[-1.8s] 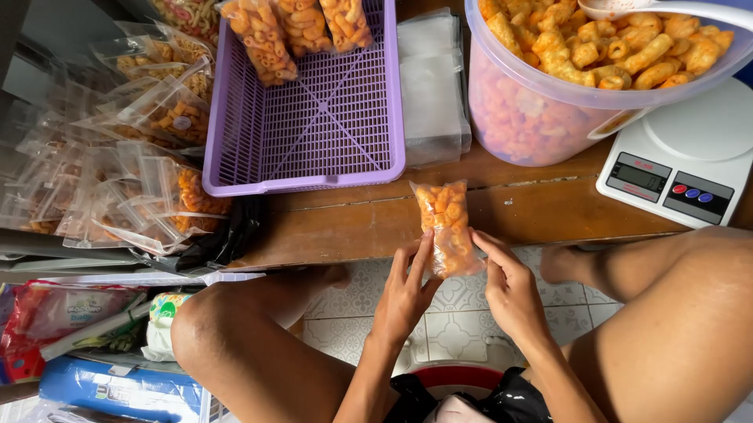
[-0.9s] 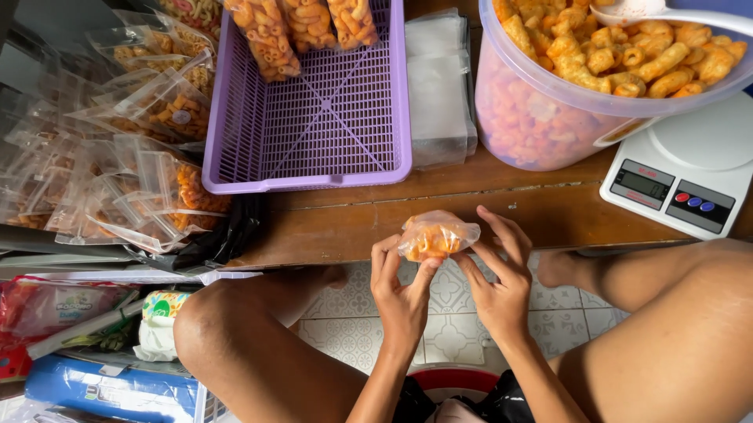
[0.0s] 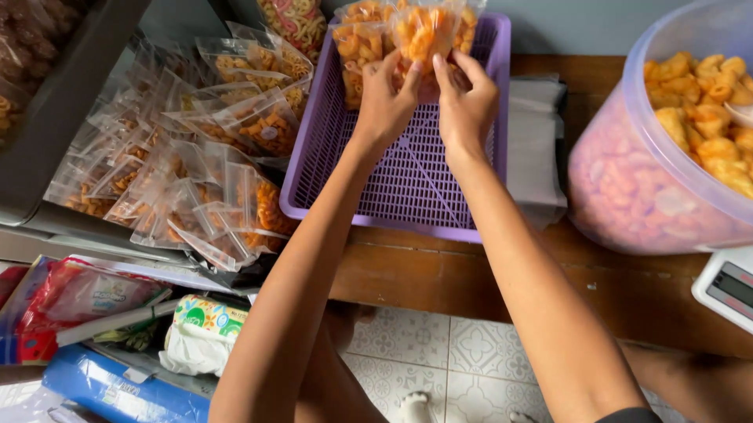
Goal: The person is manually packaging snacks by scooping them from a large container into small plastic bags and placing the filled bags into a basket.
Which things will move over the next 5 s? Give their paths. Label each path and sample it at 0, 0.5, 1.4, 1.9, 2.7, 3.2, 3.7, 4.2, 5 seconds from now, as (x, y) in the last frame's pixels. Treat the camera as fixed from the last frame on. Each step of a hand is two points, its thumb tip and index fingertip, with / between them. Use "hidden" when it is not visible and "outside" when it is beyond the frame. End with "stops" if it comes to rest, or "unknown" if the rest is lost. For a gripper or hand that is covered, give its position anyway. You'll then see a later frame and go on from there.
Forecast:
filled bag of orange snacks: (424, 38) (404, 62) (398, 58) (401, 60) (446, 80) stops
small clear plastic bag: hidden hidden hidden hidden hidden (554, 189) (588, 218) (593, 227) (563, 224)
left hand: (421, 62)/(417, 52) (405, 81)/(387, 68) (391, 97)/(386, 74) (391, 105)/(396, 85) (515, 228)/(551, 220) (533, 222)/(553, 206) (588, 230)/(575, 211) (586, 224)/(581, 218) (542, 220)/(550, 202)
right hand: (435, 57)/(446, 48) (412, 75)/(428, 71) (409, 92)/(421, 65) (420, 91)/(428, 67) (552, 220)/(547, 217) (603, 190)/(595, 178) (622, 214)/(591, 218) (612, 224)/(613, 218) (570, 223)/(566, 218)

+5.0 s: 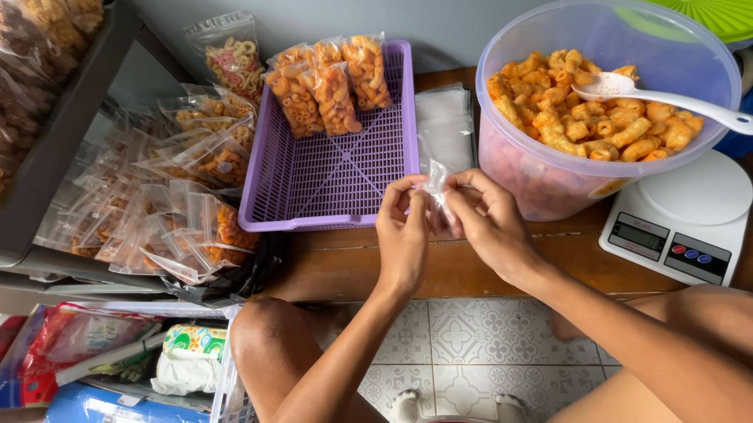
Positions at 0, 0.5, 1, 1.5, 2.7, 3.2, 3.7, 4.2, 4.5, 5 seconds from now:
small clear plastic bag: (438, 195) (450, 225) (443, 214) (450, 201) (407, 186) (390, 183) (390, 169) (420, 184) (449, 186) (444, 199)
left hand: (421, 195)/(426, 180) (437, 204)/(436, 227) (419, 184)/(435, 201) (415, 185)/(426, 187) (375, 176)/(383, 172) (382, 179)/(391, 174) (387, 184)/(392, 176) (405, 187)/(398, 153) (403, 190)/(401, 180) (395, 211)/(406, 197)
right hand: (441, 193)/(439, 190) (443, 199)/(467, 219) (462, 181)/(463, 202) (480, 166)/(471, 167) (444, 224)/(429, 203) (430, 244)/(427, 183) (437, 242)/(432, 191) (457, 212)/(461, 213) (505, 182)/(496, 177) (493, 199)/(488, 205)

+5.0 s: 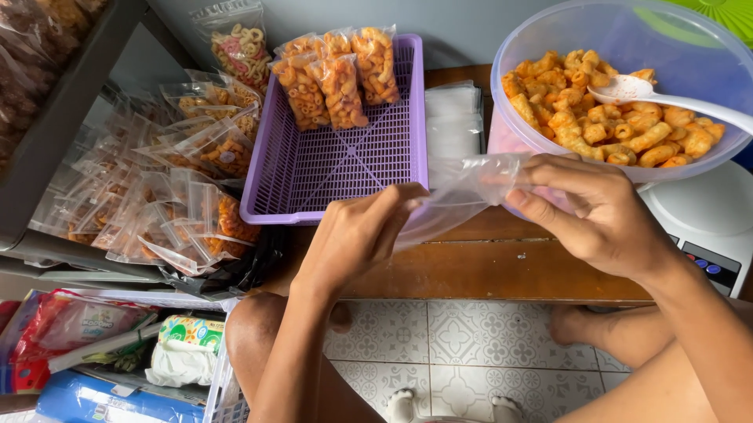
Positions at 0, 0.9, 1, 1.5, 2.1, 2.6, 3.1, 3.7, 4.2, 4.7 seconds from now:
small clear plastic bag: (459, 197) (462, 213) (463, 213) (469, 210) (467, 216) (465, 224) (463, 215) (465, 317) (466, 338) (403, 335)
left hand: (406, 208)/(418, 195) (447, 210)/(457, 187) (445, 211)/(458, 187) (456, 214)/(458, 200) (450, 220)/(460, 195) (441, 236)/(415, 236) (437, 226)/(439, 209) (458, 287)/(464, 287) (465, 284)/(474, 288) (467, 259)/(470, 274)
right hand: (511, 200)/(505, 206) (491, 215)/(475, 206) (492, 217)/(480, 206) (493, 209)/(472, 204) (500, 215)/(492, 200) (500, 259)/(486, 225) (484, 211)/(478, 205) (488, 305)/(486, 306) (509, 300)/(491, 294) (522, 328)/(461, 293)

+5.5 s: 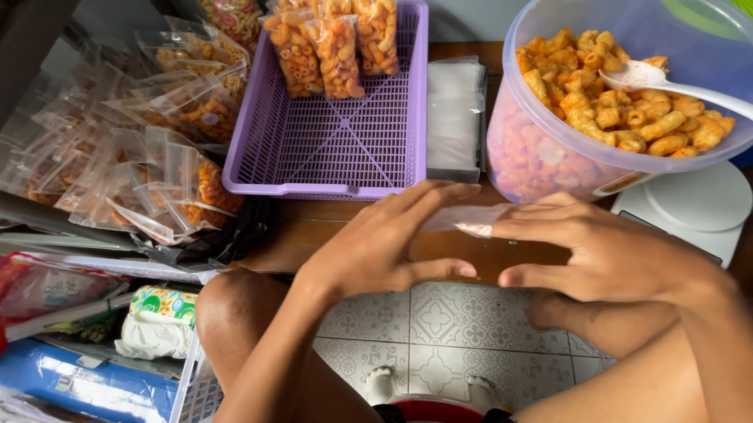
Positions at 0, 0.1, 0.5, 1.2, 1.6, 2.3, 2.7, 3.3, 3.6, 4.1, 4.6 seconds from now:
small clear plastic bag: (461, 220) (454, 226) (463, 253) (470, 262) (468, 256) (473, 238) (468, 231) (471, 233) (453, 217) (452, 199) (450, 204)
white plastic spoon: (680, 87) (680, 87) (680, 87) (680, 87) (680, 87) (680, 87) (690, 77) (671, 67) (692, 58) (658, 96) (559, 160)
left hand: (469, 278)/(473, 194) (479, 290)/(492, 195) (473, 292)/(470, 237) (491, 291)/(505, 231) (496, 291)/(510, 212) (503, 265)/(495, 211) (499, 254)/(488, 214) (506, 257)/(491, 219) (484, 218)/(474, 191) (483, 208)/(457, 174) (480, 213)/(452, 174)
right hand: (508, 284)/(488, 229) (497, 302)/(464, 238) (468, 321)/(486, 298) (455, 324)/(482, 305) (459, 310)/(498, 295) (694, 79)/(729, 42) (707, 88)/(702, 77) (709, 82)/(703, 58) (721, 77)/(728, 50) (689, 119)/(679, 74) (596, 170)/(576, 144)

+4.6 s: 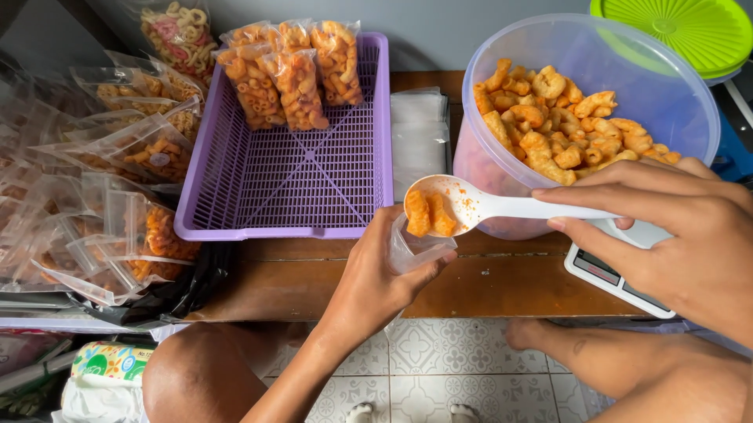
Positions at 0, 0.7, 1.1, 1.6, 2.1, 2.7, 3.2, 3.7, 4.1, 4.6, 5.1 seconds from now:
small clear plastic bag: (418, 250) (415, 250) (417, 246) (417, 247) (418, 247) (422, 250) (422, 250) (420, 249) (420, 254) (431, 267) (431, 259)
white plastic spoon: (524, 208) (494, 207) (664, 81) (599, 103) (615, 103) (586, 122) (624, 103) (632, 107) (540, 208) (533, 235) (529, 226)
left hand: (448, 260)/(418, 217) (450, 252)/(423, 210) (449, 256)/(424, 218) (449, 258)/(426, 222) (448, 261)/(427, 222) (450, 262)/(431, 223) (449, 264)/(430, 224) (445, 262)/(427, 224) (448, 264)/(427, 220) (461, 288)/(438, 254) (466, 272)/(437, 232)
right hand: (560, 218)/(539, 193) (505, 299)/(535, 206) (686, 120)/(697, 77) (664, 130)/(634, 104) (685, 121)/(650, 100) (654, 136)/(617, 118) (677, 108)/(654, 99) (687, 113)/(663, 103) (589, 208)/(561, 192) (578, 228)/(547, 217) (580, 223)/(551, 208)

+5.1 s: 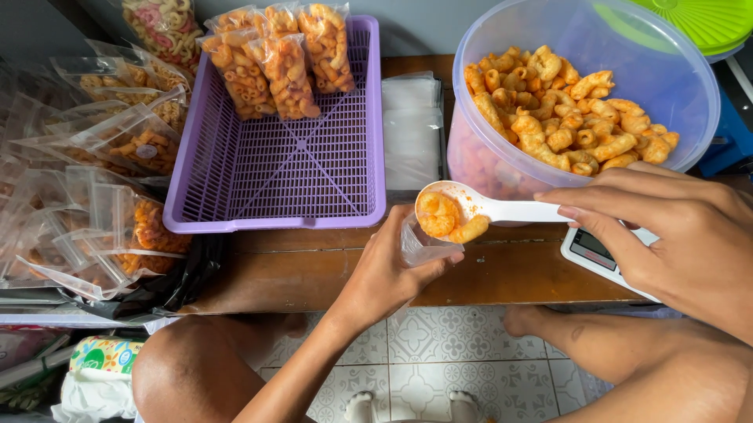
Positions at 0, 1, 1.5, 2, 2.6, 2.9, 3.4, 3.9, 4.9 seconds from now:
small clear plastic bag: (424, 247) (417, 233) (426, 251) (430, 261) (421, 254) (418, 248) (412, 245) (417, 245) (427, 242)
white plastic spoon: (521, 211) (528, 138) (667, 91) (587, 72) (587, 76) (608, 65) (621, 51) (610, 45) (578, 136)
left hand: (458, 259)/(430, 220) (447, 245)/(418, 203) (448, 264)/(424, 226) (455, 270)/(429, 240) (445, 256)/(425, 233) (441, 245)/(419, 244) (432, 233)/(422, 216) (440, 234)/(431, 220) (456, 248)/(436, 224)
right hand: (574, 207)/(543, 192) (620, 165)/(575, 142) (696, 93)/(691, 84) (598, 81)/(601, 70) (608, 75)/(602, 69) (649, 44)/(643, 50) (695, 19)/(694, 31) (693, 23)/(669, 34) (662, 71)/(645, 96)

